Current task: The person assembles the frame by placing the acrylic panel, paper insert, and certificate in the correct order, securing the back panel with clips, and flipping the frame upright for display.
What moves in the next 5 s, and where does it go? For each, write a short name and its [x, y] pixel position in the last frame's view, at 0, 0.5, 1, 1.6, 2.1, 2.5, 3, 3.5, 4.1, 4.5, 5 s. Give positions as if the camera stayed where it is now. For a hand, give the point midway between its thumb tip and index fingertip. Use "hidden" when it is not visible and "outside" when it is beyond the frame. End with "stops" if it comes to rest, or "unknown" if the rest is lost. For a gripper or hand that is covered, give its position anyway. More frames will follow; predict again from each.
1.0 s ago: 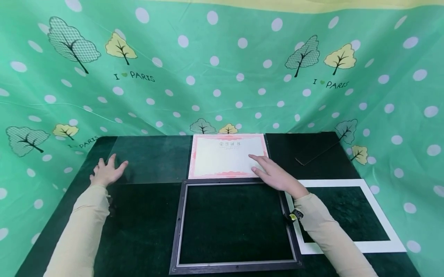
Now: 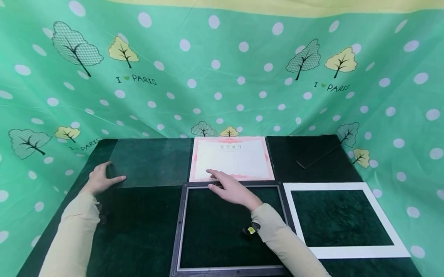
clear acrylic panel: [148, 162] [149, 162] [148, 162] [145, 163] [146, 164] [151, 166] [171, 168] [194, 169] [218, 177] [229, 185] [234, 203]
left hand: [111, 170] [108, 170] [106, 166] [100, 166] [99, 169] [105, 168] [120, 169] [141, 170] [163, 176] [174, 184] [178, 199]
right hand: [204, 180] [187, 171] [180, 164] [178, 163] [183, 162] [192, 160] [213, 161] [236, 161] [263, 167] [276, 175] [283, 194]

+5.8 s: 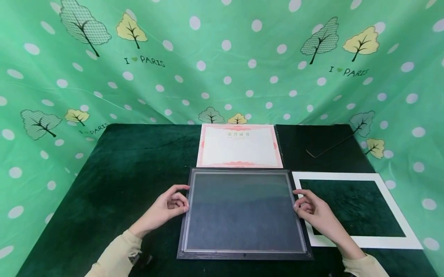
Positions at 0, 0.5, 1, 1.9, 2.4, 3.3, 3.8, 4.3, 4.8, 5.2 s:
white paper mat border: [354, 207] [354, 207] [354, 207] [354, 207] [354, 207] [354, 207] [354, 209] [356, 207] [361, 206] [373, 203]
left hand: [185, 199] [188, 200] [190, 202] [191, 192] [219, 201] [262, 213] [302, 214] [314, 212] [311, 205] [311, 198]
right hand: [293, 201] [293, 202] [292, 203] [309, 198] [338, 200] [389, 200] [392, 199] [399, 198] [427, 195] [442, 193]

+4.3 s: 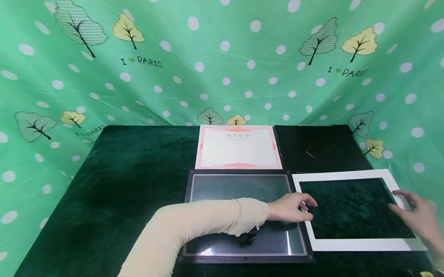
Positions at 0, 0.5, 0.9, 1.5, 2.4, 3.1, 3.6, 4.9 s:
white paper mat border: [357, 209] [362, 207] [374, 205] [357, 205] [313, 206] [288, 208] [277, 210] [244, 208]
left hand: [315, 214] [311, 207] [311, 199] [301, 198] [258, 198] [232, 200] [220, 202] [188, 202]
right hand: [399, 199] [427, 195] [442, 194] [417, 194] [366, 199] [339, 199] [327, 201] [295, 202]

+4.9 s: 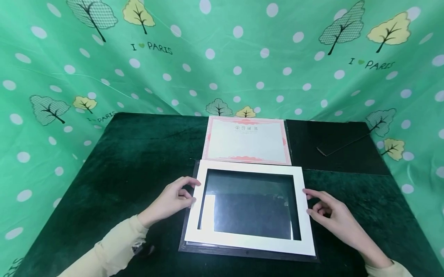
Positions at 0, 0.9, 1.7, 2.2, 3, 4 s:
left hand: [195, 194] [192, 195] [195, 195] [195, 195] [196, 159] [205, 141]
right hand: [304, 201] [299, 202] [301, 204] [301, 205] [306, 199] [305, 177]

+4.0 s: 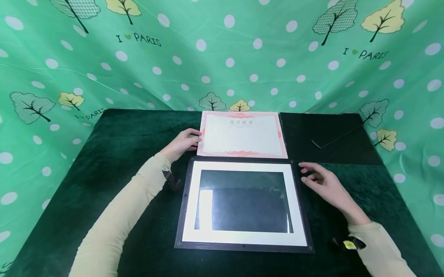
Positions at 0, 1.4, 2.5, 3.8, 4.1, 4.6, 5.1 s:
pink-bordered certificate: [241, 134] [238, 133] [247, 121] [257, 128] [256, 133] [258, 139] [263, 131]
left hand: [198, 137] [193, 136] [195, 126] [223, 124] [231, 129] [250, 142] [251, 140]
right hand: [300, 171] [277, 138] [295, 128] [277, 128] [262, 132] [257, 138] [272, 127]

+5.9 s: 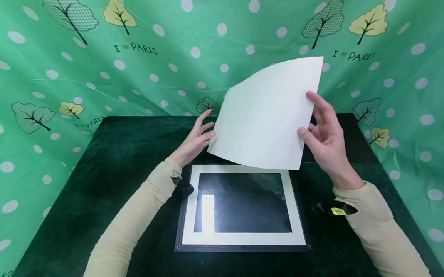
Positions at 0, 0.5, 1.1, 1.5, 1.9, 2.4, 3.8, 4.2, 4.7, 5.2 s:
pink-bordered certificate: [264, 118] [254, 128] [249, 159] [247, 174] [248, 187] [246, 199] [241, 202] [238, 199] [232, 194] [232, 177]
dark picture frame: [241, 203] [241, 203] [241, 203] [241, 203] [241, 203] [241, 203] [241, 203] [238, 200] [232, 195] [232, 177]
left hand: [210, 119] [195, 121] [195, 149] [193, 166] [194, 177] [191, 190] [188, 188] [186, 184] [181, 178] [183, 164]
right hand: [305, 112] [306, 121] [299, 146] [293, 164] [295, 178] [292, 191] [288, 192] [288, 189] [279, 186] [276, 167]

